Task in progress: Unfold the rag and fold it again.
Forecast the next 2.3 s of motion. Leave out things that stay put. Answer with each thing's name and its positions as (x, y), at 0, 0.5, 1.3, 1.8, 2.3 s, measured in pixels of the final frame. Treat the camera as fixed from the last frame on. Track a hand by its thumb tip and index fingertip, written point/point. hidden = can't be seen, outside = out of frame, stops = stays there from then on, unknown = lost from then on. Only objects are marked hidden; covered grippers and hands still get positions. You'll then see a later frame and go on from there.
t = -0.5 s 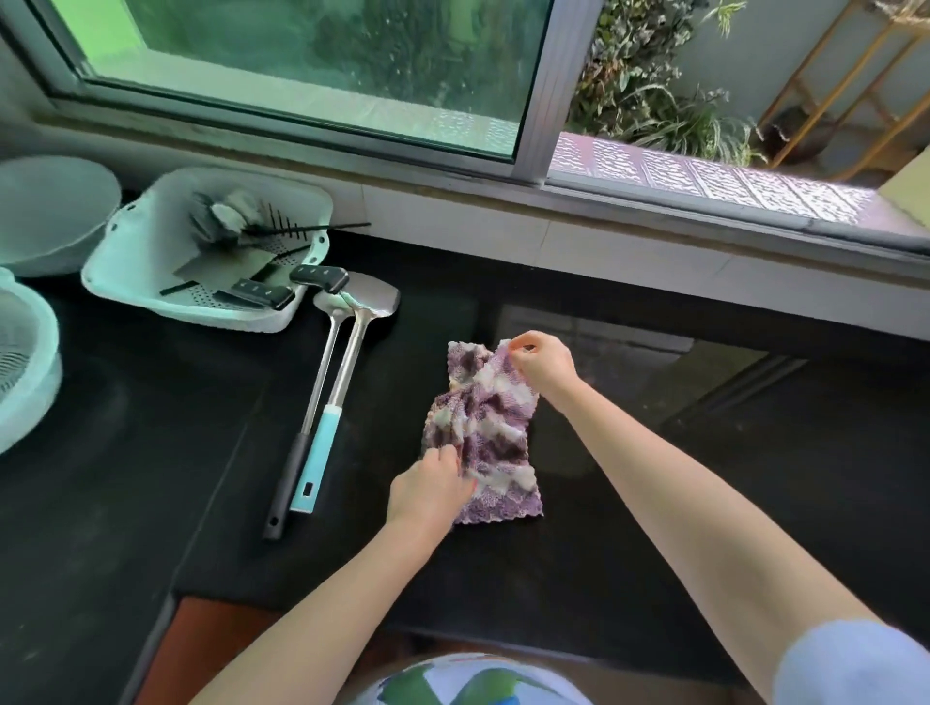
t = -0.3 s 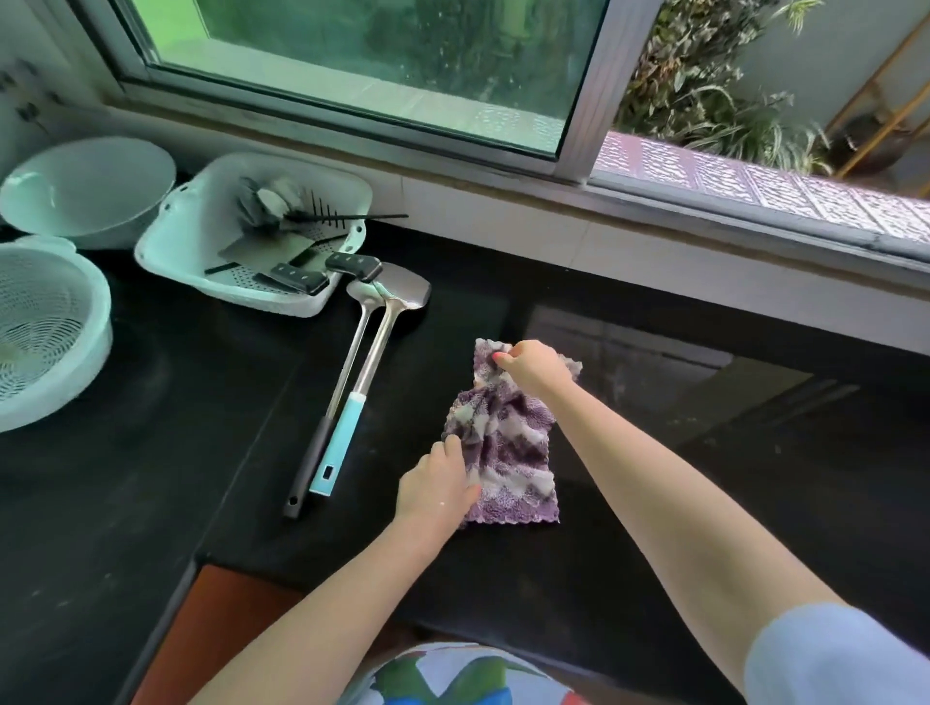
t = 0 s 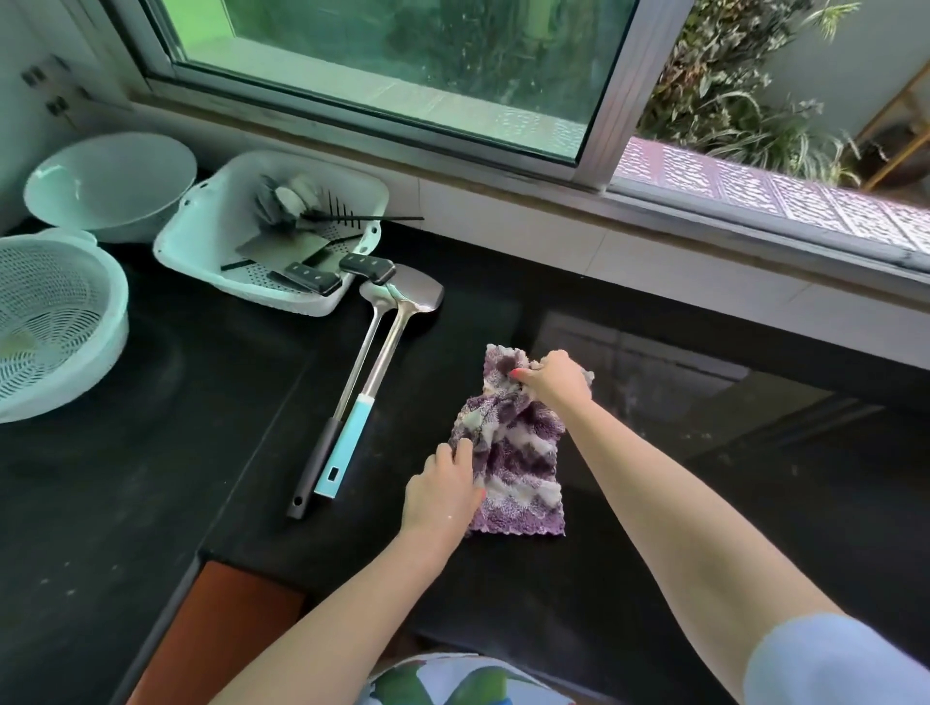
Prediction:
purple and white checkered rag: (513, 442) (514, 442) (518, 435) (527, 423) (592, 439)
left hand: (487, 474)/(464, 438) (482, 461)/(466, 450) (474, 473)/(458, 436) (505, 474)/(508, 462) (593, 474)/(589, 467)
right hand: (512, 369)/(539, 378) (547, 375)/(557, 371) (535, 337)/(545, 341) (567, 304)/(574, 300) (624, 261)/(628, 261)

